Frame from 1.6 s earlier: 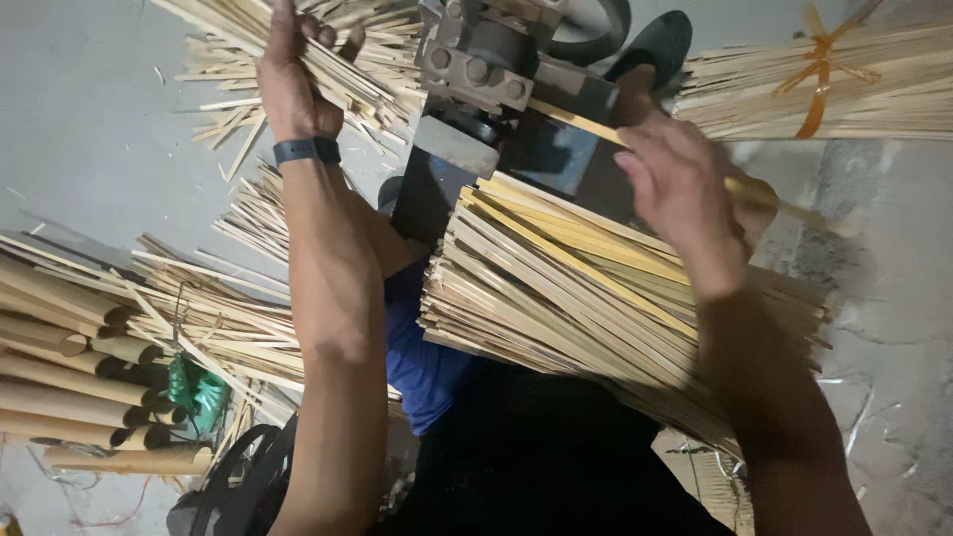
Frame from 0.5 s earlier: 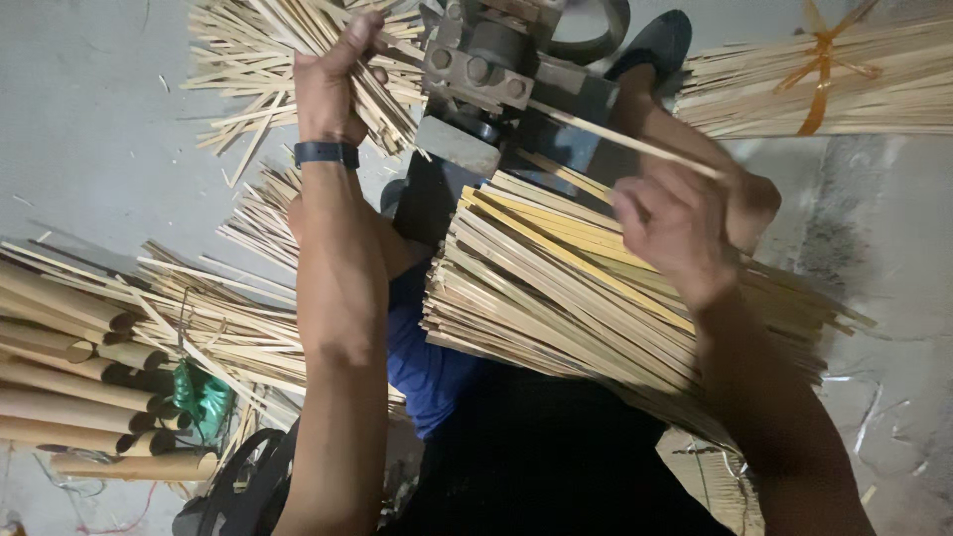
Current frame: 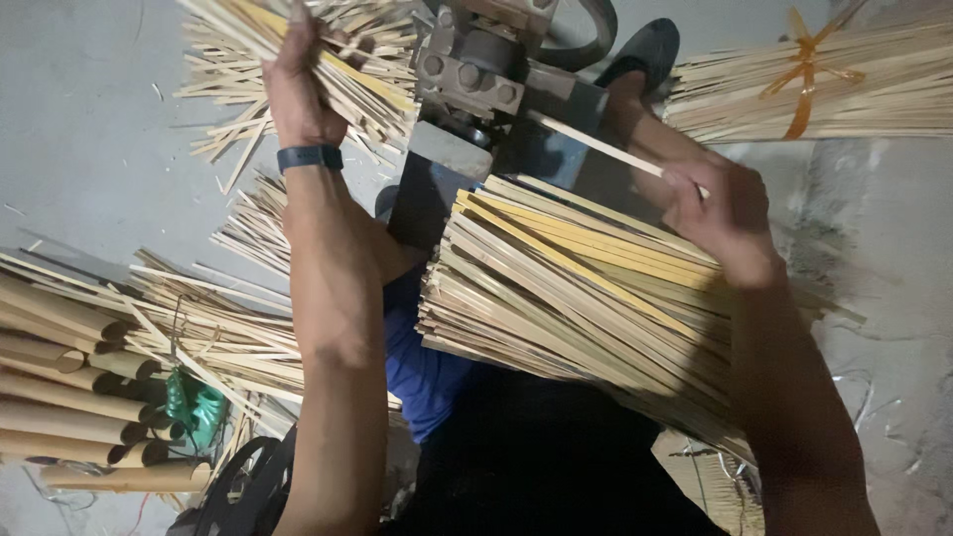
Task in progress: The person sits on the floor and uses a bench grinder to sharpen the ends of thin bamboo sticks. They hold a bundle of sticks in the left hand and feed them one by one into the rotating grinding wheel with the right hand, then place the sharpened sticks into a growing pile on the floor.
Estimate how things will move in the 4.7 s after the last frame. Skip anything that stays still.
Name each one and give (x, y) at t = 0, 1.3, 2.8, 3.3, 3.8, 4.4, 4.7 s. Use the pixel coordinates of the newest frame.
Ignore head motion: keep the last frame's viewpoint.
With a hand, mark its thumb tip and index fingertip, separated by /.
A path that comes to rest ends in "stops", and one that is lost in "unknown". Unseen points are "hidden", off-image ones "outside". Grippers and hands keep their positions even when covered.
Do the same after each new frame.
thick bunch of thin bamboo strips: (298, 52) (337, 61) (334, 56) (321, 47) (330, 57) (300, 55) (328, 58)
pale bamboo strip: hidden hidden (659, 229) (719, 188) (480, 90) hidden hidden
yellow bamboo strip: hidden hidden hidden hidden (633, 241) (698, 172) (508, 101)
left hand: (302, 16)/(314, 28) (369, 31)/(364, 23) (374, 41)/(359, 22) (331, 20)/(340, 23) (365, 25)/(358, 17) (310, 10)/(324, 20) (371, 33)/(354, 16)
right hand: (668, 177)/(662, 169) (595, 205)/(592, 197) (617, 190)/(613, 181) (722, 186)/(724, 177) (606, 220)/(609, 208) (692, 170)/(701, 168) (617, 208)/(619, 187)

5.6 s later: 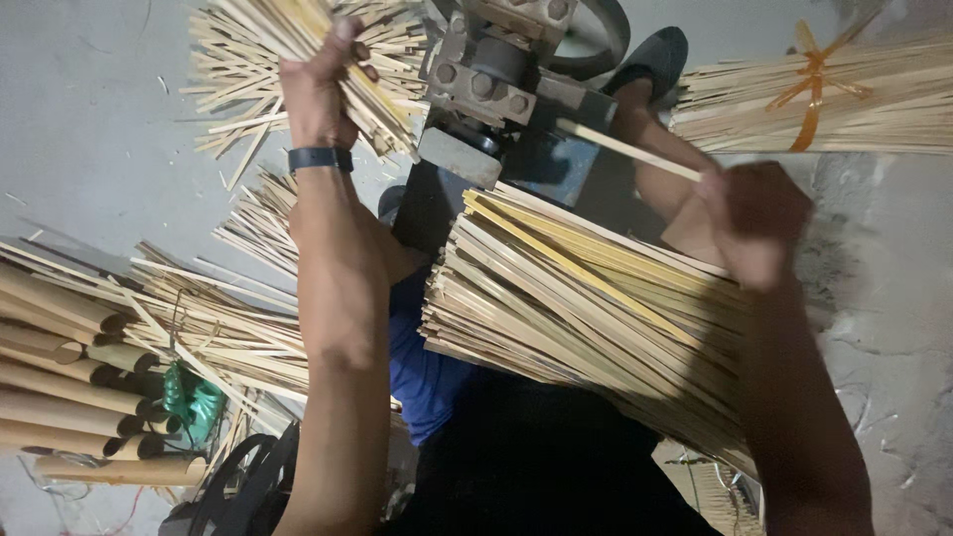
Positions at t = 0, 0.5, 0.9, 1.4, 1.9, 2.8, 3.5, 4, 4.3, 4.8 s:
large stack of flat bamboo strips: (610, 319) (610, 319) (598, 281) (607, 288) (601, 293) (593, 315) (588, 280) (587, 275) (531, 244) (588, 299)
thick bunch of thin bamboo strips: (325, 60) (353, 36) (318, 153) (294, 234) hidden hidden hidden hidden hidden hidden
pale bamboo strip: (722, 186) (451, 60) hidden hidden hidden hidden hidden hidden hidden hidden
left hand: (346, 28)/(345, 23) (383, 12)/(385, 3) unknown
right hand: (704, 187)/(712, 194) (590, 207)/(598, 187) (606, 207)/(611, 203) (605, 204)/(626, 218) (615, 219)/(612, 215) (579, 328)/(569, 292) (587, 259)/(586, 170) (602, 221)/(610, 215) (599, 166)/(609, 161) (711, 158)/(716, 153)

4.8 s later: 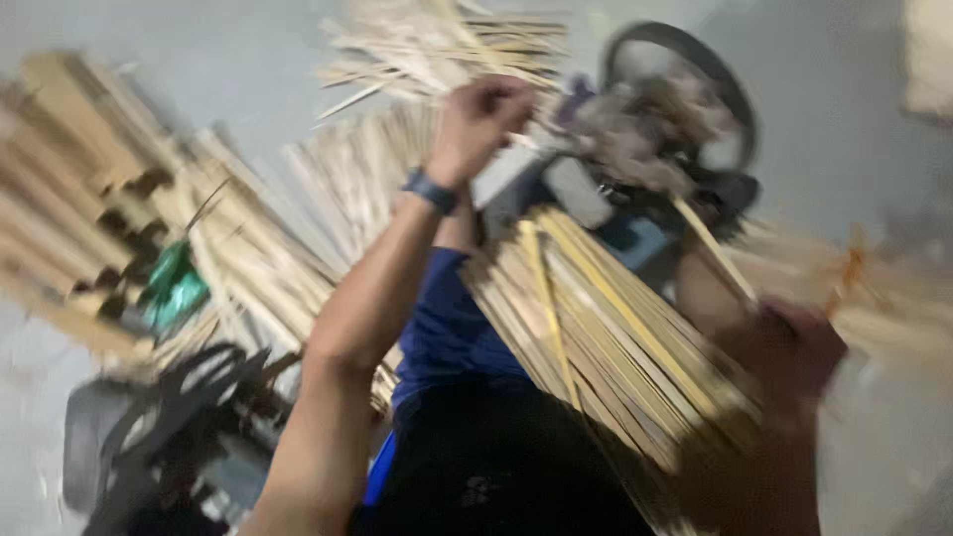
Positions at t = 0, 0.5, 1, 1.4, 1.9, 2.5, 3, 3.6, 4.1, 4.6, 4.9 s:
small bunch of thin bamboo strips: hidden hidden (510, 65) (490, 75) (501, 79) (487, 77) (488, 65) (503, 86) (477, 59) (512, 85) (501, 80)
pale bamboo strip: (752, 298) (659, 229) (485, 34) hidden hidden hidden hidden hidden hidden hidden hidden
pale bamboo strip: hidden hidden (706, 344) (712, 304) (499, 55) hidden hidden hidden hidden hidden hidden
pale bamboo strip: hidden hidden hidden hidden hidden (676, 256) (488, 37) hidden hidden hidden hidden
pale bamboo strip: hidden hidden hidden hidden hidden hidden (720, 354) (636, 224) hidden hidden hidden
pale bamboo strip: hidden hidden hidden hidden hidden hidden hidden hidden (747, 356) (575, 155) hidden
left hand: (526, 100)/(528, 96) (545, 69)/(535, 61) (523, 43)/(538, 50) (531, 55)/(526, 67) (522, 47)/(530, 64) (530, 58)/(521, 78) (500, 28)/(511, 52) (538, 64)/(533, 84) (481, 20)/(498, 48) (540, 64)/(536, 83) (521, 46)/(522, 68)
right hand: (758, 308)/(764, 306) (657, 292)/(662, 276) (703, 337)/(699, 333) (691, 292)/(693, 278) (669, 325)/(666, 322) (657, 293)/(660, 284) (705, 338)/(704, 335) (655, 310)/(662, 301) (719, 316)/(712, 308) (639, 322)/(646, 312) (650, 332)/(649, 331)

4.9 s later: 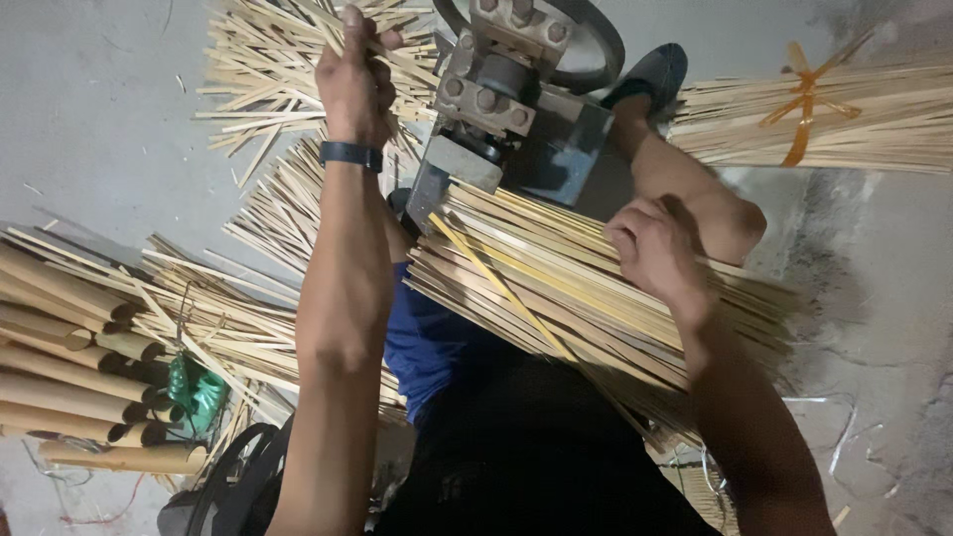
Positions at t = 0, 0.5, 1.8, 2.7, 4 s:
small bunch of thin bamboo strips: (350, 57) (328, 70) (345, 77) (349, 52) (352, 57)
yellow bamboo strip: hidden (658, 261) (708, 198) (323, 12) hidden
yellow bamboo strip: hidden hidden hidden (664, 248) (312, 24)
left hand: (348, 13)/(366, 35) (303, 20)/(336, 29) (369, 41)/(370, 58) (337, 2)/(367, 18) (352, 20)/(374, 38)
right hand: (611, 236)/(611, 235) (638, 266)/(637, 245) (727, 209)/(736, 222) (654, 229)/(651, 227) (624, 231)/(623, 227)

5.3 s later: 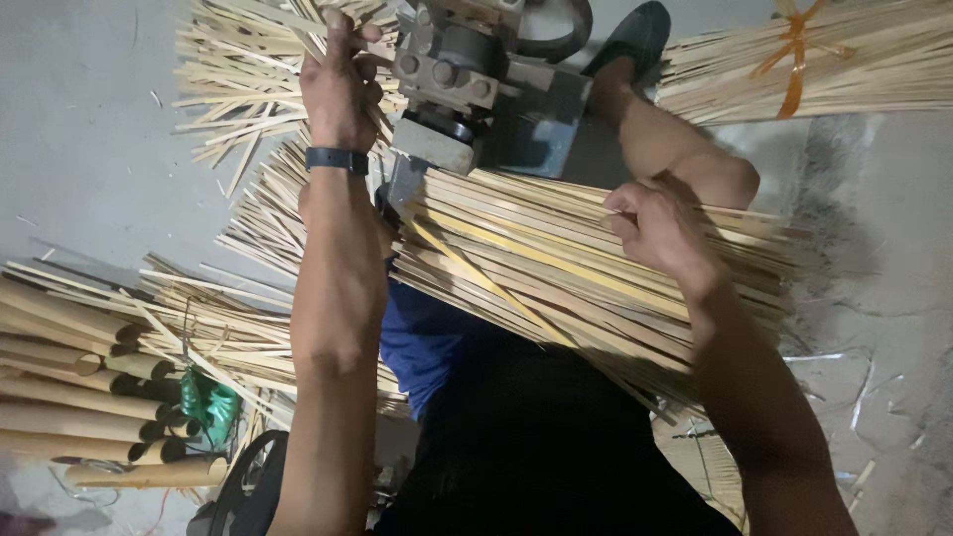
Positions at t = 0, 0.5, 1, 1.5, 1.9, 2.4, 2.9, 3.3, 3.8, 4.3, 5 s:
small bunch of thin bamboo strips: (331, 52) (290, 43) (320, 49) (329, 59) (300, 52) (319, 54) (311, 55) (317, 48) (324, 58) (305, 52) (324, 57)
yellow bamboo strip: hidden (678, 214) (671, 151) (299, 29) (273, 23) hidden hidden hidden hidden hidden hidden
pale bamboo strip: hidden hidden hidden hidden (678, 189) (528, 107) hidden hidden hidden hidden hidden
pale bamboo strip: hidden hidden hidden hidden hidden hidden (696, 201) (644, 144) (495, 97) hidden hidden
yellow bamboo strip: hidden hidden hidden hidden hidden hidden hidden hidden hidden (688, 195) (396, 60)
left hand: (333, 16)/(347, 35) outside/(295, 8) (344, 20)/(351, 31) (329, 13)/(349, 23) (273, 8)/(306, 16) (331, 11)/(356, 33) (300, 7)/(330, 22) (326, 11)/(337, 31) (335, 19)/(342, 34) (284, 15)/(313, 23) (331, 18)/(343, 33)
right hand: (612, 216)/(610, 207) (618, 209)/(623, 190) (559, 142)/(563, 114) (609, 200)/(606, 187) (658, 191)/(660, 182) (590, 171)/(590, 160) (659, 187)/(660, 189) (665, 153)/(663, 153) (599, 189)/(597, 181) (676, 187)/(668, 192) (581, 195)/(580, 184)

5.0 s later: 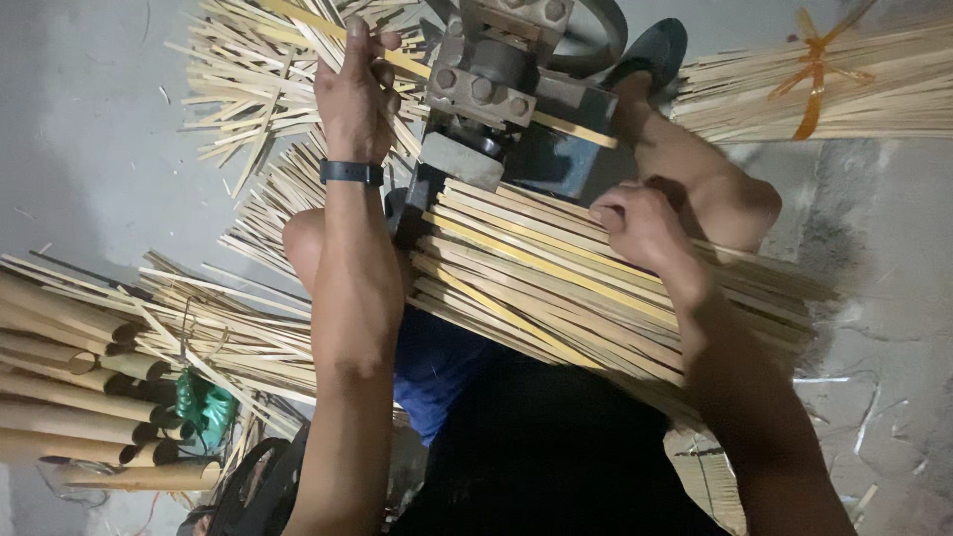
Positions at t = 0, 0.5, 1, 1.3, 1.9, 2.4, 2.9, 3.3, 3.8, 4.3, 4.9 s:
small bunch of thin bamboo strips: (345, 63) (338, 61) (333, 62) (350, 66) (312, 57) (347, 57) (324, 59) (343, 56) (316, 59) (344, 55) (309, 52)
yellow bamboo strip: (417, 69) (313, 25) hidden hidden hidden hidden hidden hidden hidden hidden hidden
yellow bamboo strip: hidden hidden (709, 172) (503, 102) hidden hidden hidden hidden hidden hidden hidden
pale bamboo strip: hidden hidden hidden hidden hidden (662, 237) (644, 149) hidden hidden hidden hidden
yellow bamboo strip: hidden hidden hidden hidden hidden hidden (669, 218) (677, 225) (702, 212) (590, 133) (287, 26)
left hand: (355, 25)/(365, 39) (333, 20)/(355, 28) (341, 20)/(350, 41) (366, 22)/(378, 38) (298, 16)/(323, 21) (362, 18)/(380, 37) (326, 14)/(349, 34) (361, 21)/(367, 28) (312, 15)/(327, 22) (367, 23)/(364, 25) (310, 6)/(329, 19)
right hand: (595, 210)/(595, 199) (618, 230)/(620, 224) (663, 168)/(661, 166) (598, 194)/(595, 186) (651, 162)/(650, 160) (612, 224)/(617, 220) (667, 166)/(664, 163) (646, 212)/(646, 204) (681, 197)/(688, 195) (604, 185)/(601, 171) (694, 185)/(689, 180)

